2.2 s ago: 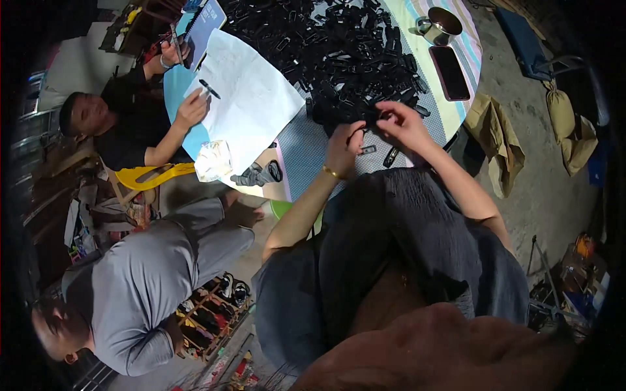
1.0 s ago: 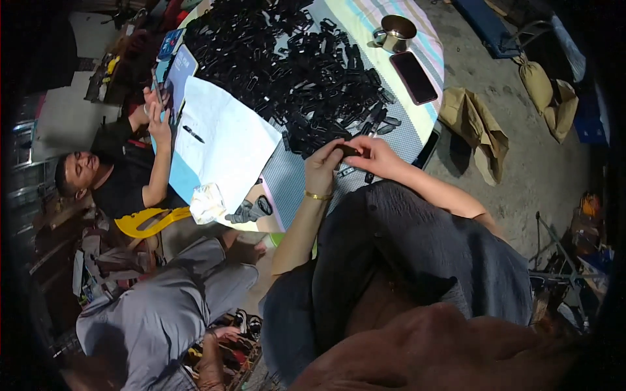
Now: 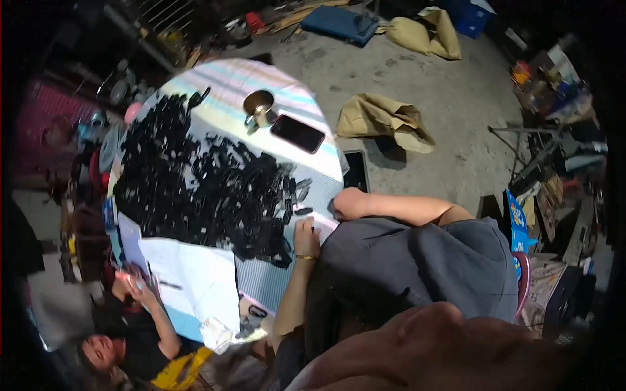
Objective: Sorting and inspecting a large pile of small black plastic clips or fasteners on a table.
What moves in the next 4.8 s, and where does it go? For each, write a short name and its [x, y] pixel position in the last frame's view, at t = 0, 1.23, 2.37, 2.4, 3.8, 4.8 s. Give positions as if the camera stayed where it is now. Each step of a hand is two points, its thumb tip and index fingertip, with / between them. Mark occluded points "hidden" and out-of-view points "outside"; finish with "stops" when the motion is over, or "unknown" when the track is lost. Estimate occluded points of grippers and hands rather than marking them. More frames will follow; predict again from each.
black plastic clip: hidden hidden [284, 235] [286, 234] [331, 220] hidden
left hand: [316, 230]/[308, 219] [306, 231]/[300, 224] [284, 239]/[280, 228] [286, 238]/[282, 227] [309, 238]/[303, 230] [272, 231]/[268, 225]
right hand: [338, 216]/[339, 212] [328, 224]/[317, 217] [277, 216]/[271, 207] [276, 217]/[268, 206] [343, 222]/[340, 214] [281, 176]/[267, 169]

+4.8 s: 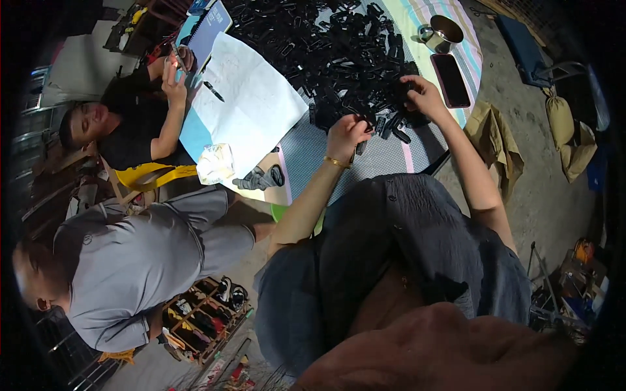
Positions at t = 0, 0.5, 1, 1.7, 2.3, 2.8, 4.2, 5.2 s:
black plastic clip: [364, 126] [375, 130] [375, 128] [374, 134] [376, 140] [421, 164] hidden hidden
black plastic clip: hidden hidden hidden hidden hidden hidden [372, 135] [398, 163]
left hand: [362, 126]/[362, 119] [365, 128]/[369, 125] [372, 132]/[377, 123] [368, 136]/[370, 123] [362, 137]/[369, 128] [376, 153]/[373, 141] [366, 137]/[372, 134] [374, 159]/[381, 153]
right hand: [409, 95]/[402, 79] [383, 129]/[378, 120] [381, 127]/[380, 123] [380, 130]/[375, 132] [373, 147]/[375, 143] [426, 173]/[430, 166] [378, 144]/[378, 135] [400, 171]/[402, 163]

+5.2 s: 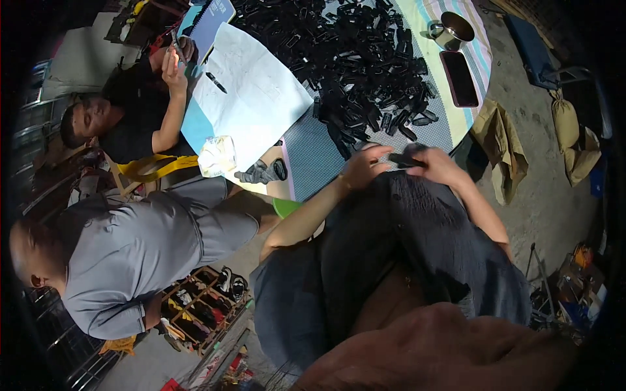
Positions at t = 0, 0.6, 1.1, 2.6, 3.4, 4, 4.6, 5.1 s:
black plastic clip: hidden hidden [355, 127] [360, 133] [397, 160] hidden hidden hidden
black plastic clip: hidden hidden hidden hidden hidden hidden [353, 116] [371, 127]
left hand: [380, 156]/[387, 149] [357, 152]/[361, 140] [353, 134]/[352, 121] [351, 124]/[356, 117] [393, 161]/[400, 154] [351, 127]/[352, 114] [352, 127]/[347, 123] [381, 139]/[374, 117]
right hand: [405, 169]/[407, 160] [370, 130]/[367, 122] [369, 127]/[366, 122] [526, 169]/[529, 166] [396, 169]/[395, 164] [404, 143]/[405, 141] [369, 118]/[369, 110] [382, 128]/[377, 124]

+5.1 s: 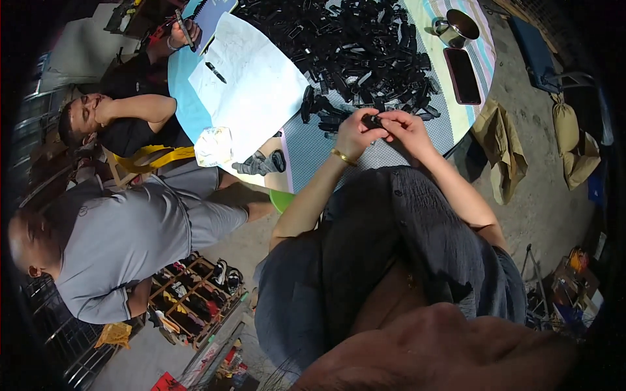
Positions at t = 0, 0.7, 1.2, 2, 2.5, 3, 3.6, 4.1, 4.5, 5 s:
black plastic clip: [372, 121] [373, 124] [379, 133] hidden hidden hidden hidden hidden hidden hidden
black plastic clip: hidden hidden hidden hidden [338, 108] [347, 121] [370, 119] [373, 126] [377, 135] [410, 154]
left hand: [382, 133]/[374, 111] [369, 130]/[370, 117] [367, 130]/[375, 120] [348, 107]/[327, 95] [347, 113]/[334, 98] [353, 124]/[344, 114] [364, 126]/[354, 103] [361, 120]/[356, 102] [369, 132]/[376, 124] [388, 149]/[392, 136]
right hand: [382, 123]/[377, 118] [382, 125]/[376, 122] [375, 141]/[375, 141] [412, 145]/[417, 142] [376, 84]/[375, 79] [388, 96]/[386, 90] [378, 118]/[371, 116] [367, 133]/[367, 132] [373, 144]/[375, 141] [415, 167]/[420, 159]

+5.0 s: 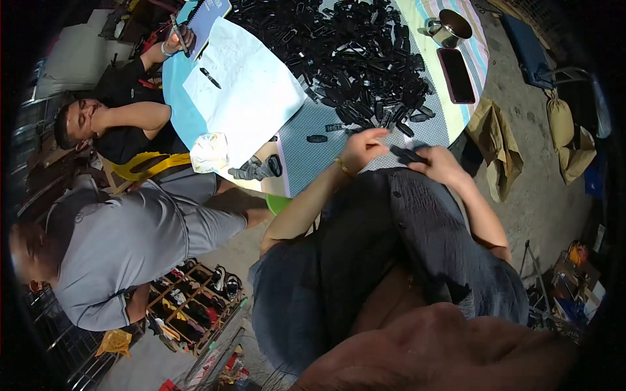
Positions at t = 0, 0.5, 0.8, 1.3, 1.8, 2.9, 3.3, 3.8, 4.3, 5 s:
black plastic clip: hidden [359, 121] [355, 112] [351, 110] [368, 112] [373, 123] [378, 138] [433, 166] hidden hidden
black plastic clip: hidden hidden hidden hidden hidden hidden hidden hidden [356, 135] [370, 119]
left hand: [384, 151]/[388, 138] [356, 127]/[357, 115] [361, 119]/[357, 107] [361, 114]/[358, 102] [364, 120]/[365, 110] [365, 121]/[365, 109] [368, 137]/[374, 129] [361, 145]/[362, 132] [352, 141]/[354, 128] [366, 127]/[359, 102]
right hand: [412, 169]/[417, 160] [402, 105]/[403, 96] [383, 71]/[384, 55] [380, 76]/[379, 64] [377, 122]/[374, 107] [377, 133]/[378, 117] [374, 148]/[374, 142] [434, 170]/[437, 162] [389, 96]/[390, 83] [377, 121]/[371, 117]

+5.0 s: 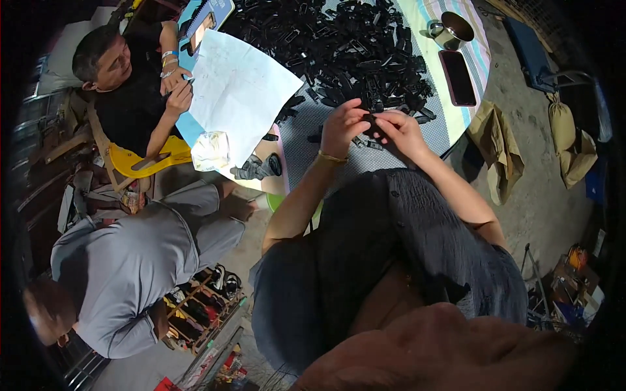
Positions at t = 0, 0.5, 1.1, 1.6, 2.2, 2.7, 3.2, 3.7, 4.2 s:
black plastic clip: [370, 119] [372, 125] [386, 146] hidden hidden hidden hidden hidden hidden
black plastic clip: hidden hidden hidden hidden [373, 141] [372, 121] [374, 121] [378, 134] [430, 167]
left hand: [366, 128]/[359, 102] [364, 125]/[359, 107] [378, 143]/[386, 138] [375, 149]/[377, 139] [370, 146]/[368, 136] [361, 116]/[371, 111] [368, 126]/[369, 113] [370, 130]/[375, 123] [353, 144]/[357, 131]
right hand: [377, 122]/[371, 117] [373, 129]/[376, 125] [387, 158]/[392, 154] [420, 152]/[424, 148] [376, 74]/[377, 70] [380, 121]/[374, 106] [379, 130]/[377, 116] [373, 143]/[373, 131] [436, 173]/[436, 164]

